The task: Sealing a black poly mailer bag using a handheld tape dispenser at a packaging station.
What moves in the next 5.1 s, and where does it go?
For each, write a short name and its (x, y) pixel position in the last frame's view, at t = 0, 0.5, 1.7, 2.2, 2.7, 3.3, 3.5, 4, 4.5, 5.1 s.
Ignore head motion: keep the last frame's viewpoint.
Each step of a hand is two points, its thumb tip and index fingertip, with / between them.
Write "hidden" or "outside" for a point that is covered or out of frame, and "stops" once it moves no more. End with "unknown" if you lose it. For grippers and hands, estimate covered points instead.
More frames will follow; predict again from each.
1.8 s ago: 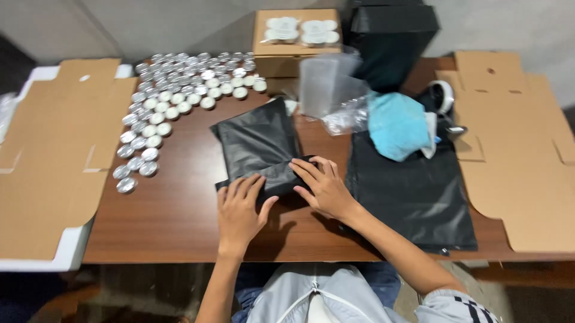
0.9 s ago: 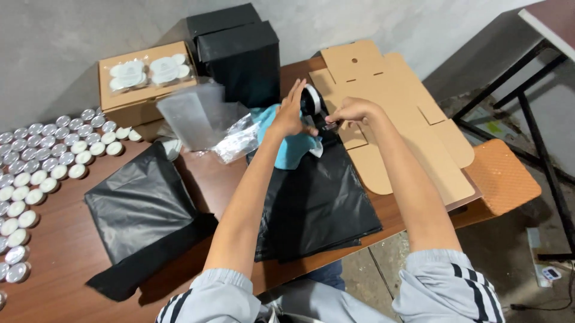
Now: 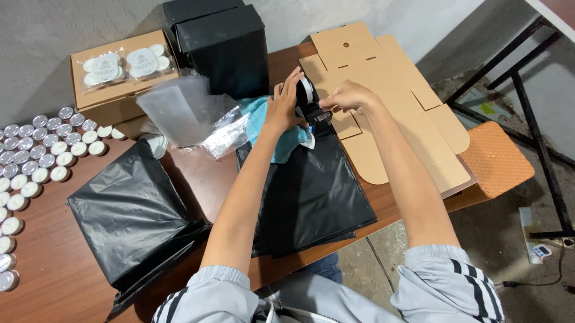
filled black poly mailer bag: (133, 215) (133, 215) (133, 215) (133, 215) (157, 224) (155, 206) (157, 203) (157, 197) (153, 197) (146, 199)
strip of clear tape: (319, 105) (324, 113) (328, 121) (322, 146) hidden hidden hidden (197, 184) (193, 180) (148, 202)
left hand: (309, 126)/(303, 74) (302, 119)/(303, 72) (302, 120)/(324, 120) (292, 149)/(296, 142) outside/(127, 298) (105, 285)/(115, 279) (90, 279)/(107, 272) (98, 270)/(116, 268) (97, 261)/(95, 258) (123, 260)/(122, 241)
right hand: (320, 102)/(324, 106) (328, 111)/(329, 112) (328, 123)/(333, 121) (324, 149)/(345, 113) (213, 250)/(208, 230) (206, 227)/(208, 187) (201, 218)/(209, 172) (194, 208)/(211, 167) (193, 210)/(207, 166) (143, 207)/(143, 176)

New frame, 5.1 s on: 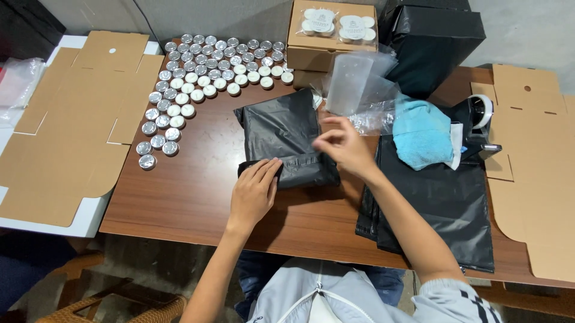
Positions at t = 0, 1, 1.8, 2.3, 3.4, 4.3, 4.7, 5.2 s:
strip of clear tape: (316, 142) (288, 157) (292, 158) (288, 164) (286, 165) (283, 151) stops
left hand: (274, 177)/(282, 162) (274, 181)/(287, 160) (278, 175)/(279, 163) (289, 168)/(285, 166) (283, 163)/(283, 163) (277, 171)/(278, 154) (277, 175)/(273, 153) (277, 173)/(278, 162)
right hand: (313, 144)/(322, 120) (290, 158)/(293, 144) (297, 157)/(288, 146) (296, 169)/(284, 146) (293, 167)/(291, 162) (291, 150)/(288, 146) (296, 151)/(292, 148) (290, 154)/(285, 147)

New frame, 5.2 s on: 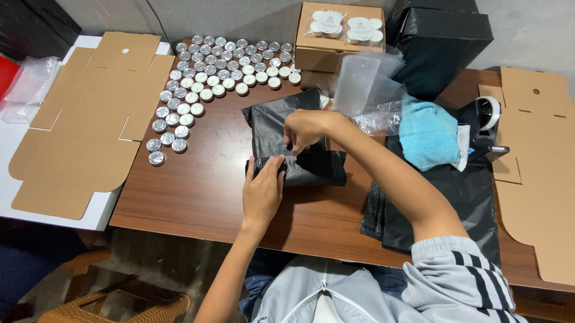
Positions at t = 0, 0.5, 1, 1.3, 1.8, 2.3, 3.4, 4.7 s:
left hand: (282, 170)/(283, 160) (280, 171)/(287, 160) (279, 174)/(291, 162) (279, 174)/(290, 165) (279, 173)/(291, 161) (278, 174)/(290, 160) (276, 180)/(292, 160) (253, 174)/(253, 175)
right hand: (295, 152)/(290, 145) (294, 155)/(281, 143) (294, 155)/(278, 142) (296, 152)/(281, 137) (296, 155)/(280, 143) (296, 155)/(278, 142) (312, 158)/(294, 146) (335, 167)/(336, 159)

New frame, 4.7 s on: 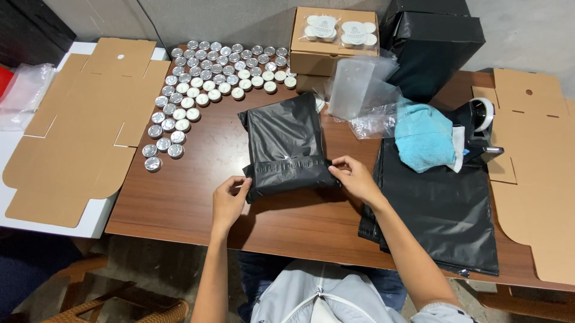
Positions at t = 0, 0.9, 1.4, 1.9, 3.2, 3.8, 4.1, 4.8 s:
filled black poly mailer bag: (287, 145) (286, 145) (285, 143) (285, 142) (285, 143) (296, 150) (310, 156) (304, 163)
left hand: (251, 178)/(251, 180) (253, 182)/(255, 192) (253, 185)/(254, 181) (249, 191)/(254, 184) (262, 172)/(258, 168) (302, 213)/(288, 193) (295, 156)/(289, 124) (349, 154)/(341, 138)
right hand: (333, 171)/(334, 162) (328, 176)/(329, 170) (327, 174)/(325, 165) (334, 176)/(330, 173) (311, 169)/(313, 153) (335, 153)/(331, 112) (346, 169)/(328, 115) (359, 153)/(361, 140)

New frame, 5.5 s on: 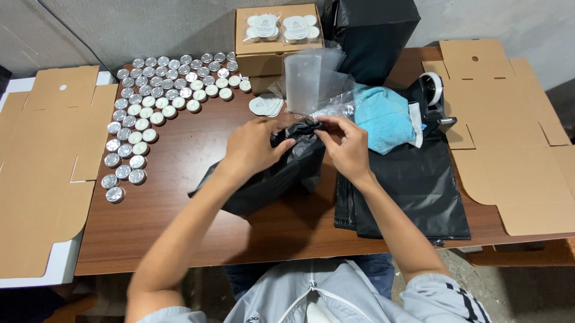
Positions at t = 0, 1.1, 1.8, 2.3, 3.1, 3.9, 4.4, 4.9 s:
filled black poly mailer bag: (268, 170) (290, 176) (288, 180) (288, 182) (288, 183) (290, 184) (300, 181) (303, 166)
left hand: (290, 141)/(280, 131) (288, 125)/(287, 112) (282, 121)/(289, 114) (277, 119)/(284, 116) (276, 121)/(282, 124) (286, 144)/(288, 128) (280, 160)/(287, 135) (344, 103)/(335, 95)
right hand: (317, 129)/(317, 116) (290, 129)/(288, 115) (294, 123)/(293, 115) (294, 119)/(287, 110) (289, 147)/(287, 121) (296, 152)/(292, 134) (461, 116)/(463, 113) (452, 115)/(452, 118)

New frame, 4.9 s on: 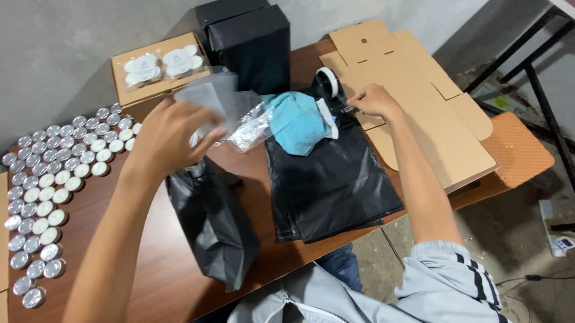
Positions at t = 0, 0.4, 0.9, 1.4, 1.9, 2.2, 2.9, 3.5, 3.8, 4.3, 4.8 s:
strip of clear tape: hidden hidden (341, 96) (347, 102) (347, 110) (350, 114) (349, 115) (357, 130) (316, 143) (186, 140) (172, 138)
left hand: (225, 132)/(216, 125) (313, 106)/(309, 50) (335, 110)/(324, 66) (345, 100)/(325, 63) (348, 98)/(324, 56) (356, 114)/(328, 61) (350, 111)/(330, 61) (346, 97)/(345, 67) (289, 73)/(281, 74) (174, 175)/(165, 153) (171, 168)/(168, 162)
right hand: (349, 102)/(351, 103) (344, 105)/(351, 107) (342, 96)/(347, 102) (353, 103)/(353, 102) (351, 114)/(355, 110) (352, 118)/(353, 113) (347, 117)/(356, 114) (362, 129)/(364, 116) (320, 142)/(320, 117) (189, 171)/(193, 110) (190, 168)/(172, 104)

